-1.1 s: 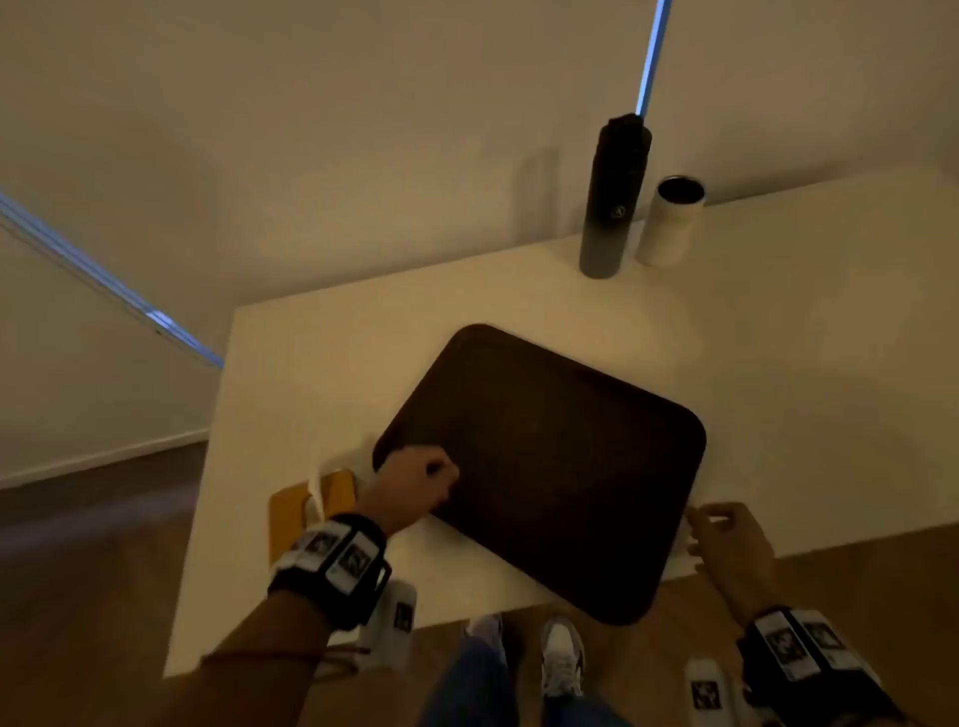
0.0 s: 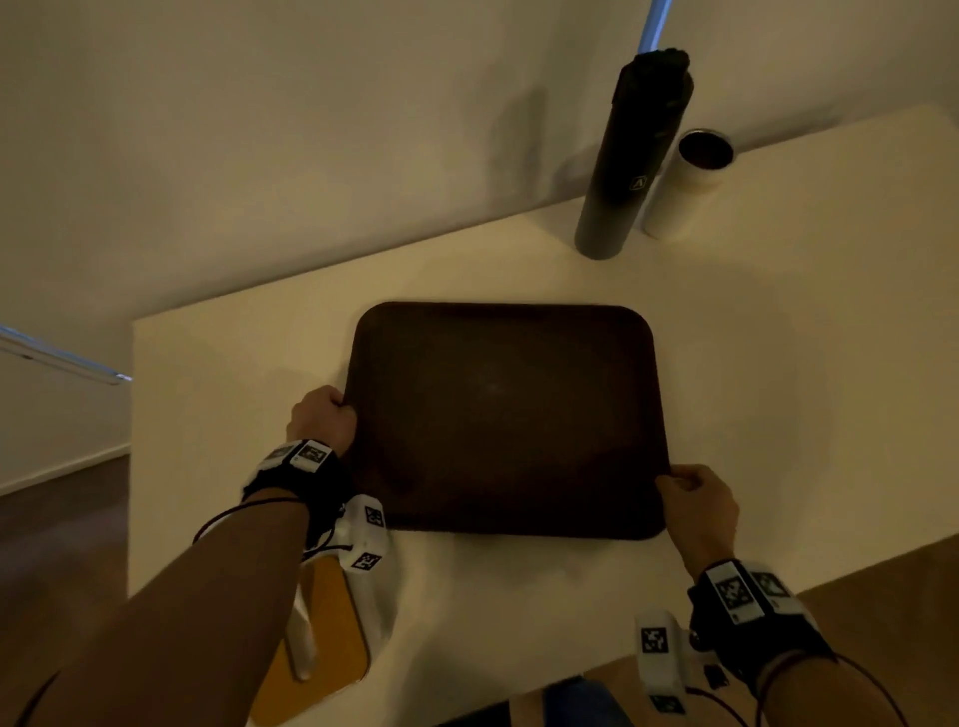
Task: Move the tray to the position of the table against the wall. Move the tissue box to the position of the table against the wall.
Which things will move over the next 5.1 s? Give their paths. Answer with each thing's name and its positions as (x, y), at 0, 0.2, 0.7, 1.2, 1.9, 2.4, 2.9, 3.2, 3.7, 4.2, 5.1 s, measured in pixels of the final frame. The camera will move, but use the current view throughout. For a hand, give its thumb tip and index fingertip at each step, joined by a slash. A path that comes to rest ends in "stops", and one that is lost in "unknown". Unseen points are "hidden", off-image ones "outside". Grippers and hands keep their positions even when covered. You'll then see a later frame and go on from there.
dark brown tray: (506, 417) (476, 390) (444, 344) (440, 326) (440, 320) stops
orange-topped tissue box: (312, 645) (312, 645) (312, 645) (312, 645) (312, 645) (312, 645) (312, 645) (312, 645) (310, 622) (262, 547) (175, 347)
left hand: (346, 411)/(344, 403) (321, 403)/(319, 395) (295, 379)/(293, 364) (297, 366)/(293, 350) (297, 359)/(294, 345) (297, 356)/(292, 341) (275, 360)/(263, 354) (241, 480)/(247, 477) (226, 630)/(208, 596) (179, 538)/(200, 513) (114, 322)/(136, 318)
right hand: (662, 475)/(665, 469) (636, 429)/(637, 419) (600, 360)/(599, 352) (592, 332)/(592, 323) (590, 323)/(589, 316) (590, 323)/(590, 316) (555, 321)/(565, 306) (432, 468)/(434, 457) (330, 680)/(350, 582) (274, 591)/(294, 522) (169, 365)/(200, 328)

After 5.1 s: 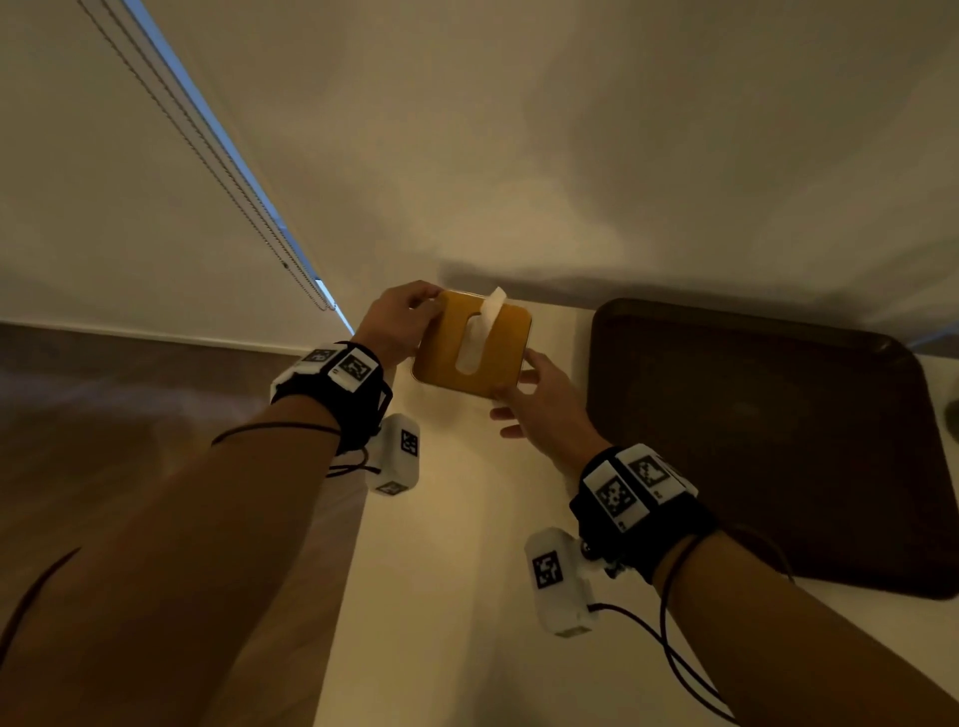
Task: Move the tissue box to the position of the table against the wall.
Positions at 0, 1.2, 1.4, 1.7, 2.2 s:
orange-topped tissue box: (472, 345) (464, 316) (461, 309) (457, 304) (455, 302)
left hand: (439, 300)/(450, 298) (411, 320)/(415, 315) (408, 314)/(411, 310) (406, 309)/(409, 308) (405, 305)/(409, 305)
right hand: (492, 380)/(518, 342) (499, 342)/(507, 322) (498, 334)/(502, 314) (492, 328)/(496, 308) (491, 324)/(495, 304)

